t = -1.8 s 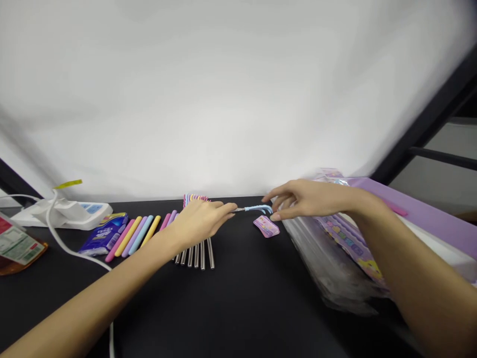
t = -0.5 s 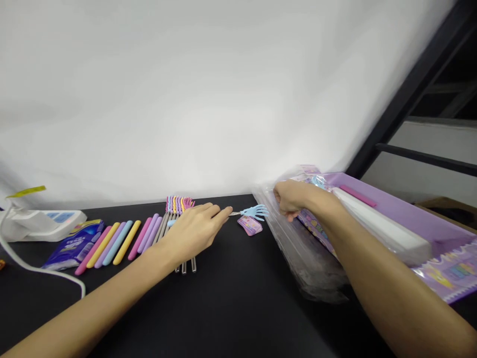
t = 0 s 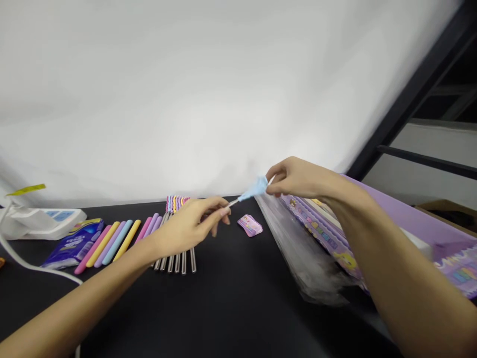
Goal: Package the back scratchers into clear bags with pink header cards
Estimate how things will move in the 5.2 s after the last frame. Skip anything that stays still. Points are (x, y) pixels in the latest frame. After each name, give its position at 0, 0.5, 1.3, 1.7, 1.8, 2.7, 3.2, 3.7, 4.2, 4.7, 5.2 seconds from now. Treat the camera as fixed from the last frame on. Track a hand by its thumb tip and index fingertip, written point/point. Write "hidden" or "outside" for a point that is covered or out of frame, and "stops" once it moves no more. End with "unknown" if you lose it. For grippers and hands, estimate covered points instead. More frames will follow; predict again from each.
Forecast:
blue back scratcher: (231, 203) (209, 193) (243, 188) (259, 199) (259, 196) (203, 193) (179, 184) (188, 193) (200, 201) (208, 242) (209, 285)
clear plastic bag: (287, 221) (213, 188) (206, 197) (196, 191) (196, 192) (160, 175) (179, 184) (187, 191) (196, 195) (214, 243) (214, 282)
left hand: (230, 212)/(234, 218) (214, 182)/(227, 185) (197, 187)/(180, 162) (206, 192)/(194, 169) (207, 193)/(195, 170) (192, 176)/(193, 171) (209, 190)/(209, 188) (210, 197)/(197, 197) (211, 203)/(207, 185) (192, 183)/(188, 172) (217, 219)/(215, 179)
right hand: (270, 193)/(262, 188) (225, 207)/(223, 208) (247, 195)/(257, 203) (265, 201)/(273, 202) (264, 199)/(269, 200) (249, 221)/(248, 209) (217, 212)/(233, 204) (220, 216)/(225, 215) (227, 226)/(231, 221) (231, 237)/(232, 232) (219, 197)/(214, 192)

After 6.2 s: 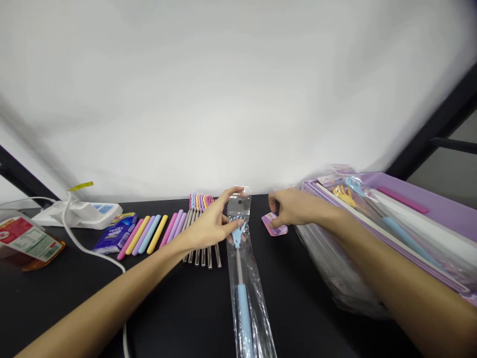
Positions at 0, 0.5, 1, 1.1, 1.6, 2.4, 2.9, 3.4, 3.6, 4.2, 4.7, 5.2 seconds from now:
blue back scratcher: (241, 281) (242, 282) (244, 283) (244, 285) (241, 285) (240, 283) (243, 281) (245, 281) (244, 280) (264, 221) (347, 186) (373, 222)
clear plastic bag: (247, 278) (247, 278) (249, 279) (249, 281) (246, 280) (244, 280) (248, 276) (250, 277) (248, 277) (264, 221) (347, 184) (373, 220)
pink header card: (274, 224) (276, 213) (251, 187) (250, 187) (247, 192) (248, 198) (243, 203) (244, 203) (245, 204) (207, 182) (298, 130) (340, 164)
left hand: (244, 222)/(244, 190) (245, 223)/(244, 193) (246, 223)/(243, 182) (247, 224)/(242, 179) (249, 224)/(234, 173) (250, 223)/(238, 174) (249, 220)/(235, 173) (248, 217)/(233, 172) (249, 217)/(235, 173) (223, 185)/(222, 185) (295, 202)/(294, 184) (379, 232)/(390, 221)
right hand: (276, 225)/(276, 214) (276, 218)/(274, 207) (253, 189)/(251, 190) (252, 187)/(248, 188) (249, 194)/(247, 188) (255, 190)/(239, 189) (248, 196)/(246, 198) (248, 198)/(248, 201) (247, 196)/(249, 185) (240, 223)/(248, 212) (328, 179)/(339, 173) (380, 208)/(391, 197)

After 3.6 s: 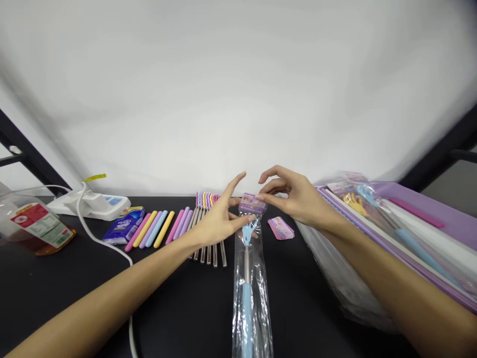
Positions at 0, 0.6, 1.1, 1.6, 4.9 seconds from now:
blue back scratcher: (247, 280) (268, 224) (365, 193) (411, 235) (391, 229)
clear plastic bag: (251, 278) (268, 224) (365, 191) (412, 232) (392, 226)
pink header card: (253, 205) (215, 181) (311, 134) (353, 171) (334, 179)
left hand: (259, 218)/(245, 173) (233, 184)/(232, 184) (306, 206)/(306, 188) (394, 243)/(406, 233) unknown
right hand: (258, 197)/(260, 186) (249, 223)/(256, 213) (342, 186)/(353, 179) (394, 218)/(406, 208) unknown

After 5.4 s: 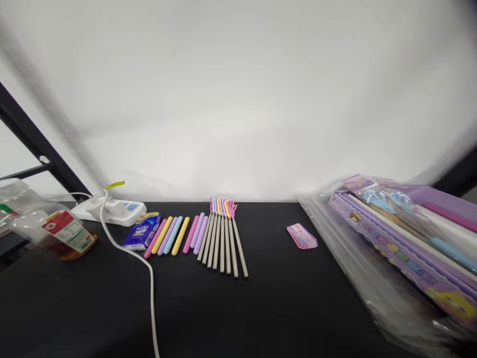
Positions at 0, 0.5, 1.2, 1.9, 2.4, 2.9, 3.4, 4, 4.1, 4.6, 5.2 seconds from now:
metal scratcher shaft with pink claw: (238, 242) (238, 242) (241, 245) (256, 223) (264, 186) (288, 171) (306, 181) (320, 183) (320, 185) (283, 186) (289, 194)
pink handle grip: (191, 235) (191, 235) (190, 238) (184, 238) (221, 233) (230, 233) (225, 213) (237, 207) (244, 210) (228, 196) (238, 201)

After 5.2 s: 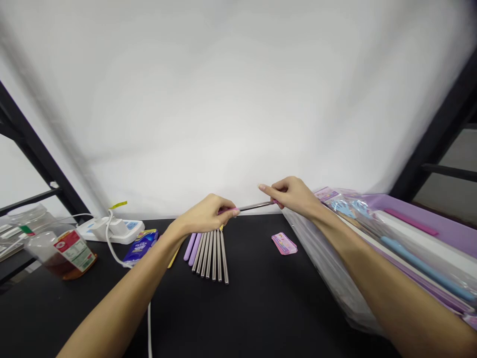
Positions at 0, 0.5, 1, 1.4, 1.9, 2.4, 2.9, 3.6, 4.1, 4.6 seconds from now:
metal scratcher shaft with pink claw: (265, 204) (254, 207) (263, 197) (268, 204) (268, 205) (263, 206) (264, 207) stops
pink handle grip: (226, 212) (226, 213) (240, 228) (261, 237) stops
left hand: (241, 212)/(233, 225) (241, 215)/(234, 223) (259, 217)/(253, 227) (241, 211)/(239, 221) (240, 220)/(238, 225) (239, 224)/(238, 226) stops
right hand: (259, 186)/(276, 205) (252, 198)/(263, 212) (274, 160)/(267, 168) (256, 160)/(274, 188) (249, 166)/(271, 190) (243, 173)/(264, 193) (247, 172)/(268, 196) (245, 178)/(266, 200) (248, 179)/(268, 201) (250, 178)/(269, 201)

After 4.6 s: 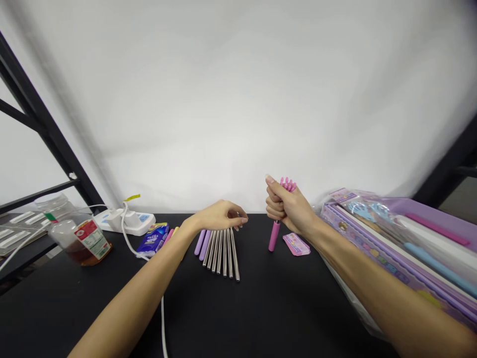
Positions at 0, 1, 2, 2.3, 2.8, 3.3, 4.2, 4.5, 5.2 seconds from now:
metal scratcher shaft with pink claw: (281, 206) (288, 199) (279, 207) (285, 199) (271, 212) (274, 223) (255, 213) (255, 214) (229, 202)
pink handle grip: (274, 237) (275, 229) (273, 234) (260, 226) (239, 213) (229, 217) (182, 213) (188, 204) (139, 184)
left hand: (249, 222)/(249, 223) (251, 223)/(250, 225) (252, 226)/(252, 228) (271, 223)/(267, 230) (252, 218)/(254, 216) (238, 224)/(241, 223) (245, 223)/(247, 223) (249, 215)/(247, 219) (252, 206)/(244, 207)
right hand: (265, 175)/(283, 199) (274, 165)/(292, 192) (264, 177)/(283, 200) (285, 164)/(294, 193) (274, 215)/(275, 222) (280, 231)/(289, 238) (275, 226)/(295, 223) (268, 227)/(290, 225) (266, 216)/(287, 217)

